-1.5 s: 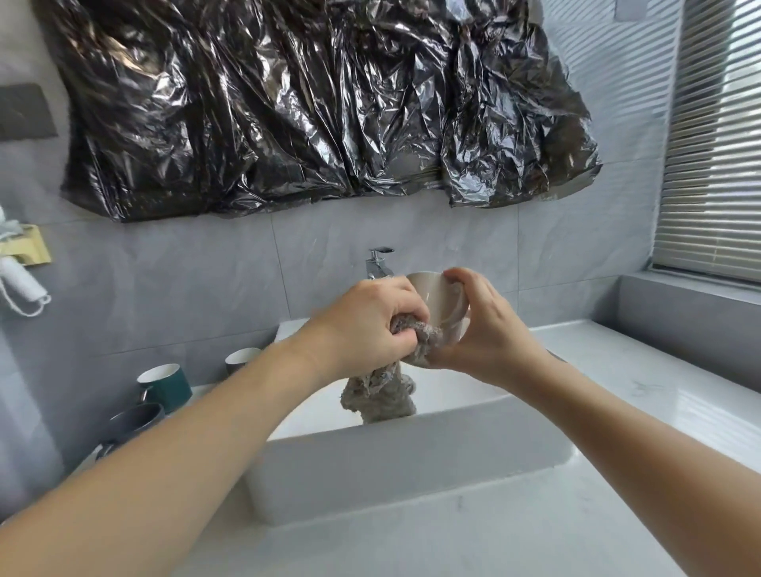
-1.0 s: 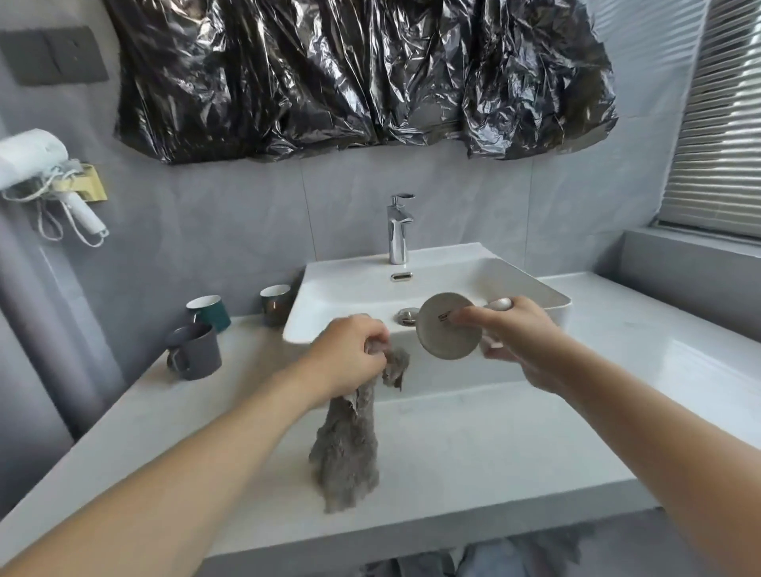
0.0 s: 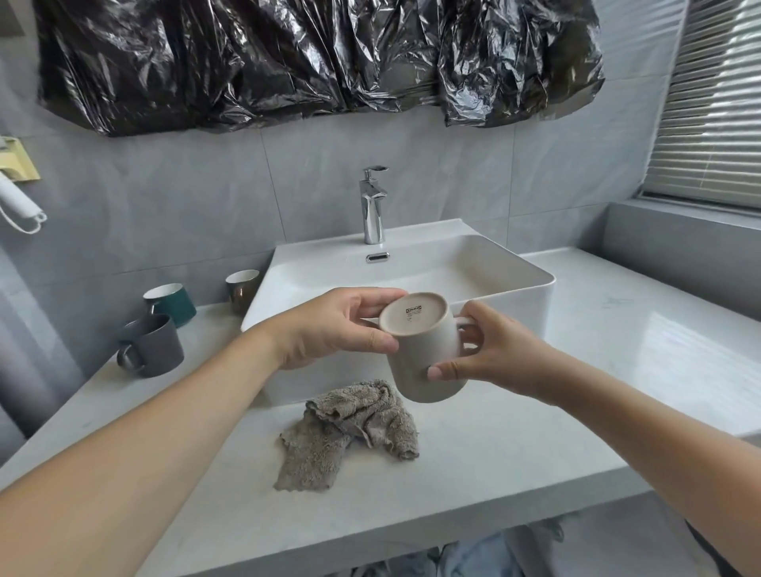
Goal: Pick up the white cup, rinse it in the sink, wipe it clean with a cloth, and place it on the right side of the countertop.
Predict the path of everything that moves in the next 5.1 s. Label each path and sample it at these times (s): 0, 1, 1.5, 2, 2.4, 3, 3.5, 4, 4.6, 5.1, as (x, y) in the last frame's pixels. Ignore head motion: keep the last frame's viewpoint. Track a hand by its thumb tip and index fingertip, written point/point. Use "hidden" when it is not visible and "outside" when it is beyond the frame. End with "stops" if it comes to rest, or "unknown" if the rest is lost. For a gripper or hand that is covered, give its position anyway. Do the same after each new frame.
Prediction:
white mug: (422, 347) (409, 355) (408, 346) (440, 355) (439, 365) (435, 354) (439, 350) (504, 319) (709, 288) (750, 294)
gray-brown cloth: (346, 431) (346, 431) (346, 431) (362, 406) (421, 321) (388, 313) (331, 405) stops
left hand: (393, 348)/(413, 301) (394, 355)/(403, 306) (391, 338)/(396, 297) (354, 381)/(360, 376) (426, 328)/(428, 310) (388, 321)/(382, 318) (427, 371)/(427, 293) (491, 348)/(468, 283) (642, 273)/(626, 281) (690, 306)/(698, 312)
right hand: (432, 380)/(444, 333) (445, 337)/(460, 352) (444, 333)/(447, 349) (475, 339)/(455, 356) (458, 337)/(432, 338) (464, 338)/(432, 324) (459, 322)/(429, 315) (519, 306)/(518, 282) (653, 283)/(651, 274) (715, 291)/(746, 258)

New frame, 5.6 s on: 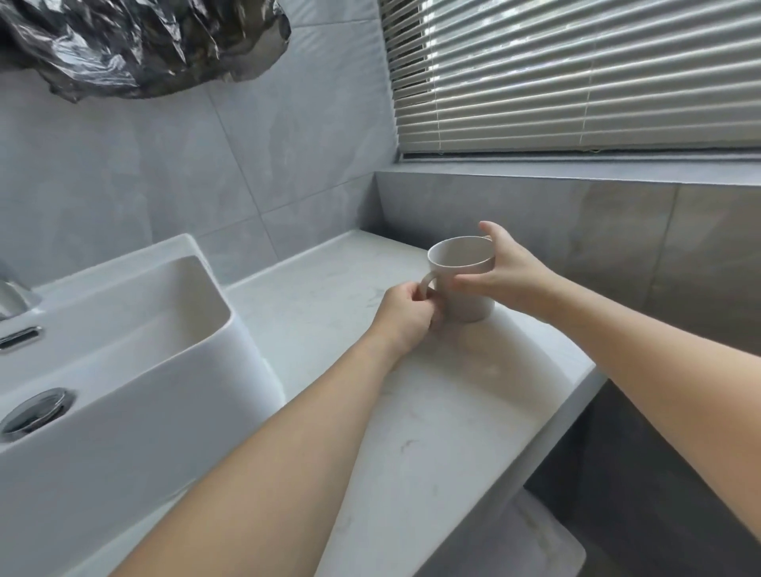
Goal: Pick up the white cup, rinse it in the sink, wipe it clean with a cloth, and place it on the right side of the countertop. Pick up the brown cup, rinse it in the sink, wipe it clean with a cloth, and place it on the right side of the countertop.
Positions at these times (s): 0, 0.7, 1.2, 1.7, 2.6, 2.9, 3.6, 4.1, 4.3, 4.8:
white mug: (463, 280) (448, 295) stops
left hand: (445, 298)/(441, 305) outside outside outside outside outside outside outside outside outside
right hand: (442, 282)/(478, 224) outside outside outside outside outside outside outside outside (10, 298)/(16, 337)

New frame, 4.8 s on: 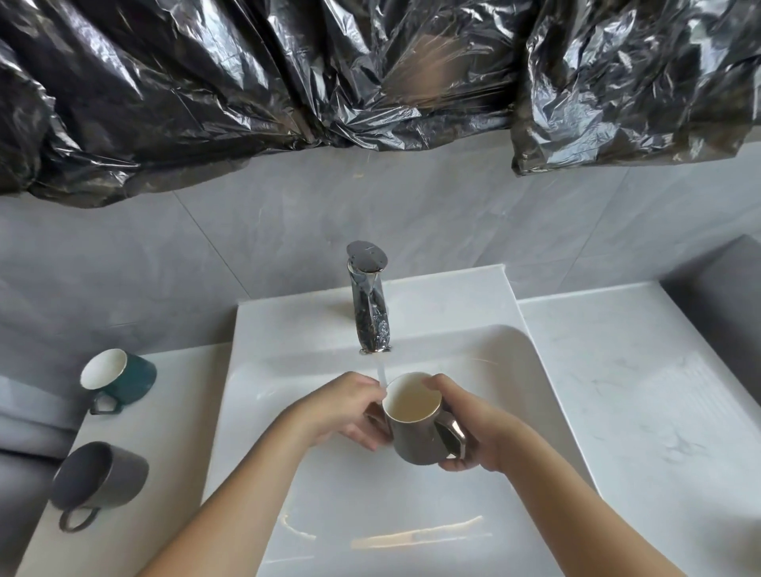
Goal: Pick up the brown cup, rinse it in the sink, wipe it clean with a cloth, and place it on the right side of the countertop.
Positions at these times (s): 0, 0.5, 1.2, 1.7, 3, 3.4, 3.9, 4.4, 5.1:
brown mug with white interior: (419, 420) (388, 377) (400, 389) (374, 408) (398, 395) (394, 384) (383, 382) (378, 384) (378, 389)
left hand: (384, 398)/(395, 418) (368, 379)/(387, 362) (379, 391)/(393, 364) (360, 391)/(364, 401) (365, 397)/(397, 366) (369, 363)/(388, 362) (390, 361)/(391, 359) (365, 345)/(378, 353) (376, 391)/(366, 369)
right hand: (422, 383)/(415, 408) (396, 356)/(397, 359) (417, 385)/(390, 358) (390, 381)/(363, 404) (406, 389)/(408, 370) (383, 403)/(398, 345) (375, 421)/(401, 336) (381, 411)/(407, 389) (404, 402)/(396, 369)

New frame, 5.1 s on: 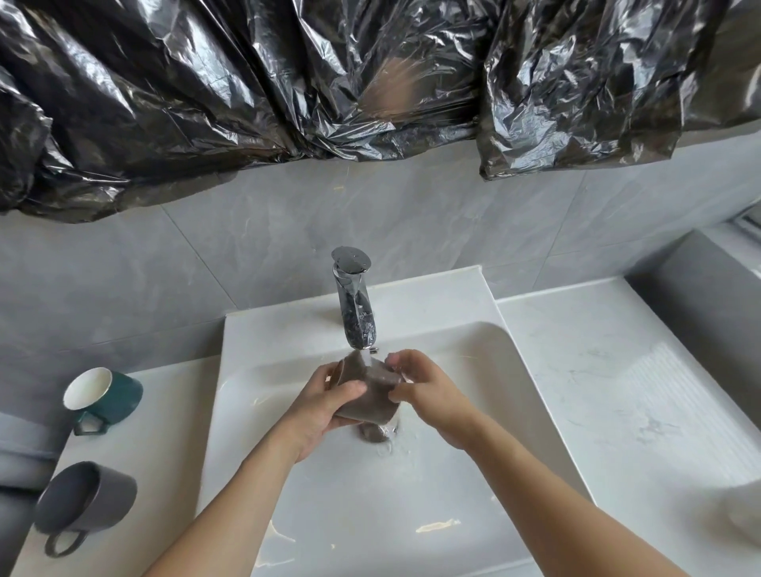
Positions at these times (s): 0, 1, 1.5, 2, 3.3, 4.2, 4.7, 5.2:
brown mug with white interior: (367, 387) (386, 386) (382, 385) (385, 388) (347, 436) (347, 529) (373, 515) (371, 520)
chrome faucet lever: (351, 259) (351, 259) (351, 259) (359, 272) (356, 279) stops
left hand: (365, 388)/(355, 371) (386, 422)/(367, 357) (350, 400)/(355, 344) (322, 329)/(364, 268) (344, 436)/(356, 425) (348, 506)/(359, 499) outside outside
right hand: (392, 397)/(384, 367) (384, 366)/(392, 364) (377, 372)/(364, 397) (380, 365)/(371, 378) (348, 444)/(361, 401) outside/(355, 506) (370, 527)/(382, 497) (373, 525)/(383, 505)

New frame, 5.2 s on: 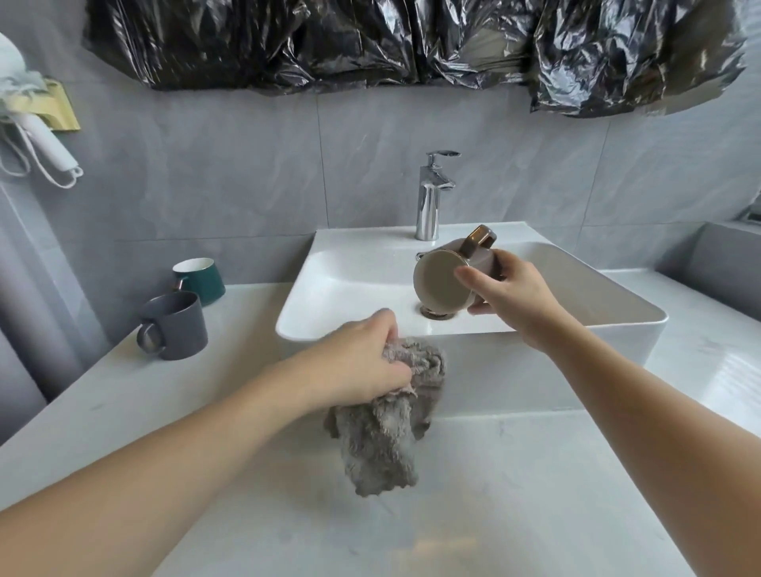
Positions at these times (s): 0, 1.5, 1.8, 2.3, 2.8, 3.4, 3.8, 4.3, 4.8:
gray-brown cloth: (386, 419) (462, 292) (462, 292) (457, 296) (455, 286) (453, 286) (459, 296) (456, 294) (469, 291)
brown mug with white interior: (453, 276) (470, 277) (472, 275) (472, 273) (473, 276) (471, 276) (469, 278) (469, 276) (476, 270)
left hand: (406, 367)/(393, 347) (475, 309)/(494, 301) (478, 300)/(468, 303) (460, 298)/(463, 297) (468, 301)/(453, 297) (470, 298)/(453, 299) (468, 303)/(468, 302) (460, 304)/(466, 302) (470, 291)/(475, 279)
right hand: (456, 269)/(463, 267) (470, 256)/(468, 277) (470, 250)/(467, 282) (474, 245)/(462, 274) (482, 246)/(468, 272) (478, 254)/(464, 276) (474, 261)/(466, 281) (474, 260)/(468, 280) (481, 252)/(470, 261)

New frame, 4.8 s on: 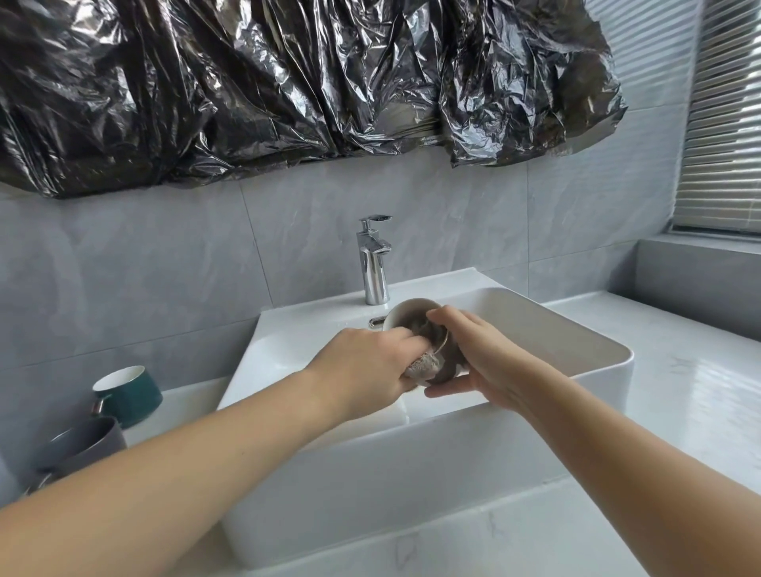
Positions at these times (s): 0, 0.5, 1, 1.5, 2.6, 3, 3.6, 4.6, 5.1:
gray-brown cloth: (423, 362) (415, 374) (424, 356) (428, 348) (407, 374) (419, 328) (429, 348) (394, 335) (233, 295)
brown mug with white interior: (424, 339) (428, 350) (431, 342) (428, 327) (429, 355) (423, 327) (430, 336) (436, 350) (390, 332)
left hand: (422, 366)/(426, 349) (410, 371)/(422, 382) (433, 363)/(440, 373) (428, 348)/(431, 354) (404, 369)/(412, 367) (431, 327)/(423, 337) (442, 347)/(434, 352) (362, 329)/(364, 328) (207, 183)/(230, 193)
right hand: (424, 319)/(417, 330) (422, 328)/(414, 339) (429, 319)/(418, 344) (424, 311)/(413, 333) (420, 327)/(424, 348) (424, 300)/(411, 321) (425, 304)/(415, 330) (418, 315)/(419, 321) (392, 345)/(401, 303)

